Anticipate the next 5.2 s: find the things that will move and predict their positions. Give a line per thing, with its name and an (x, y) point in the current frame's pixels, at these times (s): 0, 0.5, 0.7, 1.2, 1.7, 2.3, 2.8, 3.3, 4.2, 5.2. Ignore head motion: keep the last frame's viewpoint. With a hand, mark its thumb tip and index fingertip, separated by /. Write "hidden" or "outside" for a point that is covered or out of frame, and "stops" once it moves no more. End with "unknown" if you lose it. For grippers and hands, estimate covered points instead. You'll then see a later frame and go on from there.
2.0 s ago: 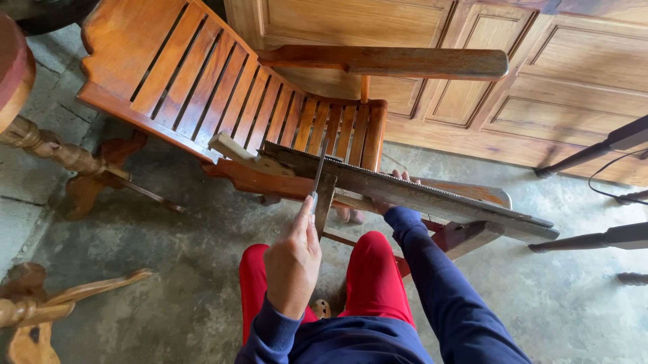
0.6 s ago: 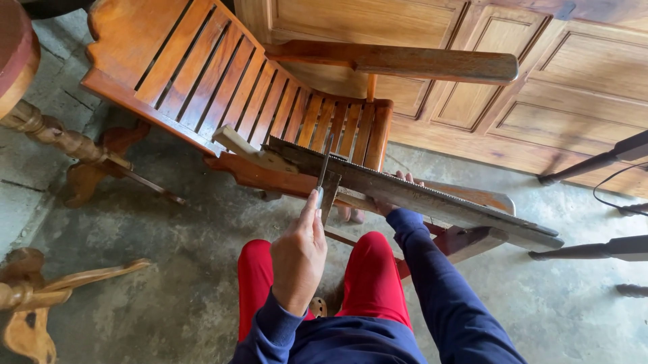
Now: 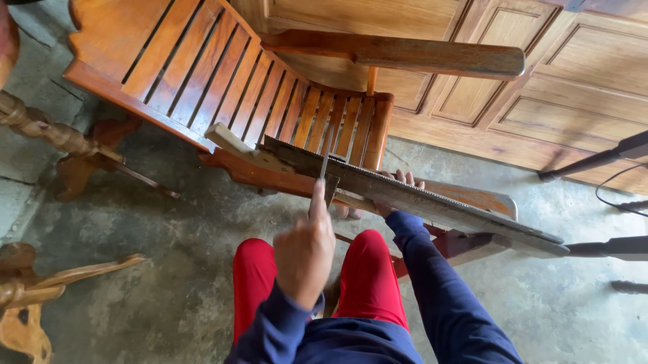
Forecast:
slim metal file with pale blue handle: (325, 164) (322, 180) (324, 176) (317, 162) (320, 179) (332, 147) (317, 179) (321, 186) (324, 181) (323, 168)
left hand: (325, 217)/(317, 183) (319, 227)/(312, 197) (321, 224)/(314, 193) (313, 206)/(308, 179) (315, 224)/(310, 194) (331, 178)/(325, 155) (310, 228)/(305, 199) (313, 234)/(310, 207) (318, 228)/(313, 200) (315, 212)/(310, 188)

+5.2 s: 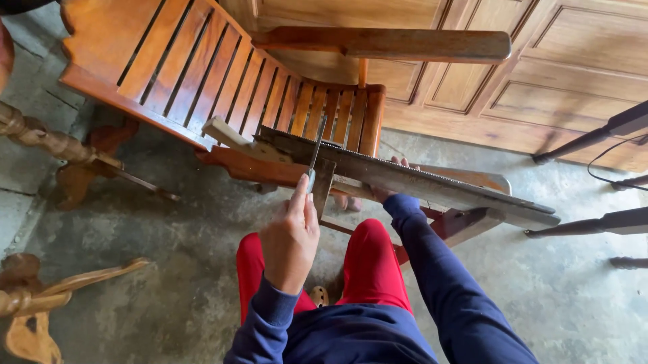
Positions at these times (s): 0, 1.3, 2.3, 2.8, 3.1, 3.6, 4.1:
slim metal file with pale blue handle: (315, 156) (314, 151) (319, 136) (313, 159) (310, 163) (325, 125) (314, 149)
left hand: (310, 199)/(304, 176) (306, 190)/(301, 170) (320, 173)/(313, 150) (306, 197)/(299, 176) (303, 200)/(298, 180) (318, 154)/(315, 140) (304, 183)/(302, 167)

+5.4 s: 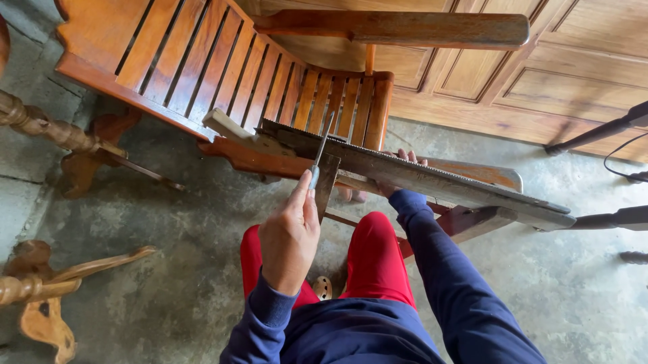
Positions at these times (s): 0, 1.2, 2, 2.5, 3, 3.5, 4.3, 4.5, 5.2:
slim metal file with pale blue handle: (321, 151) (325, 145) (328, 135) (326, 145) (320, 164) (336, 128) (321, 160) (325, 155) (325, 147)
left hand: (311, 194)/(307, 172) (315, 187)/(310, 165) (323, 174)/(318, 151) (315, 182)/(312, 162) (313, 206)/(307, 183) (325, 159)/(323, 142) (312, 200)/(307, 179) (319, 192)/(315, 168) (313, 186)/(310, 165)

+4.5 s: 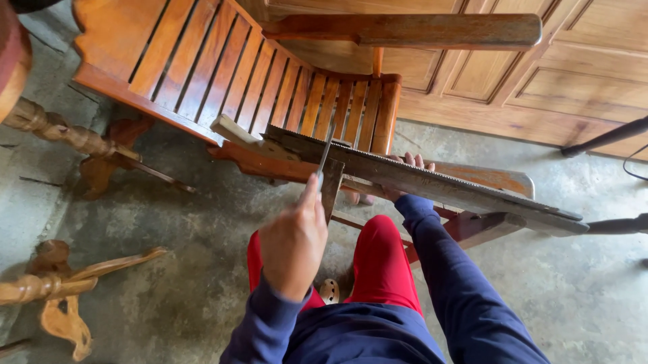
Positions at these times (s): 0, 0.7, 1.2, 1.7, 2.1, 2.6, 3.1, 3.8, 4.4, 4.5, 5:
slim metal file with pale blue handle: (324, 159) (323, 151) (317, 167) (328, 130) (323, 153) (328, 138) (323, 147) (323, 151) (322, 149) (321, 154) (329, 143)
left hand: (318, 197)/(313, 173) (312, 190)/(309, 169) (310, 204)/(305, 185) (318, 165)/(314, 145) (313, 188)/(310, 168) (325, 176)/(318, 154) (312, 182)/(309, 165) (316, 185)/(311, 166) (311, 181)/(309, 166) (309, 185)/(308, 168) (323, 182)/(316, 161)

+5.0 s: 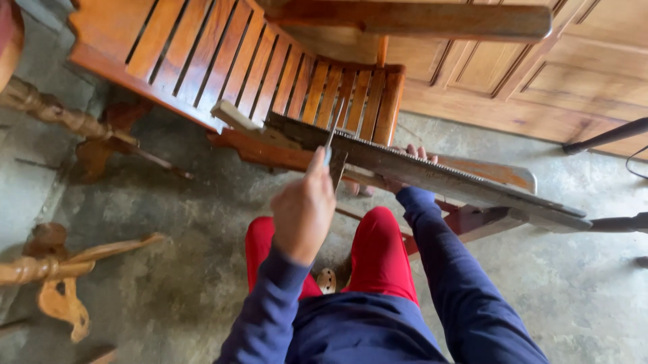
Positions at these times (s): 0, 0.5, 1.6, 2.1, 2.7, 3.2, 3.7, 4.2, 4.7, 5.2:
slim metal file with pale blue handle: (332, 134) (326, 137) (329, 126) (325, 150) (337, 127) (322, 151) (325, 129) (325, 136) (318, 155) (315, 165)
left hand: (325, 173)/(319, 152) (314, 172)/(312, 155) (320, 159)/(317, 142) (315, 183)/(312, 165) (324, 158)/(322, 142) (311, 185)/(308, 167) (321, 163)/(316, 144) (313, 168)/(312, 151) (308, 191)/(305, 174) (304, 199)/(303, 181)

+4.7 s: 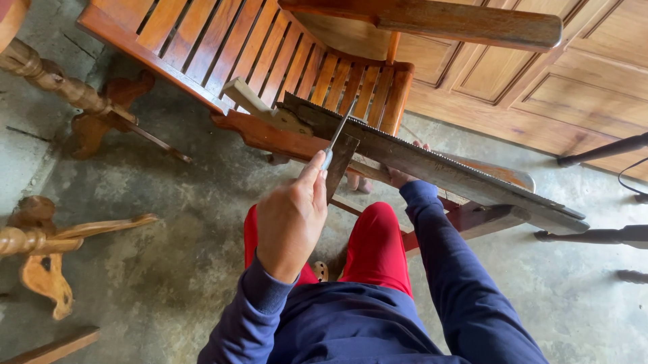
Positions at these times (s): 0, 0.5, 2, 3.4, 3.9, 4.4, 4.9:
slim metal file with pale blue handle: (335, 138) (332, 146) (335, 139) (344, 129) (358, 106) (347, 124) (350, 130)
left hand: (323, 172)/(321, 155) (319, 179)/(318, 162) (326, 174)/(323, 153) (334, 163)/(333, 141) (347, 130)/(346, 114) (336, 156)/(335, 137) (345, 175)/(339, 146)

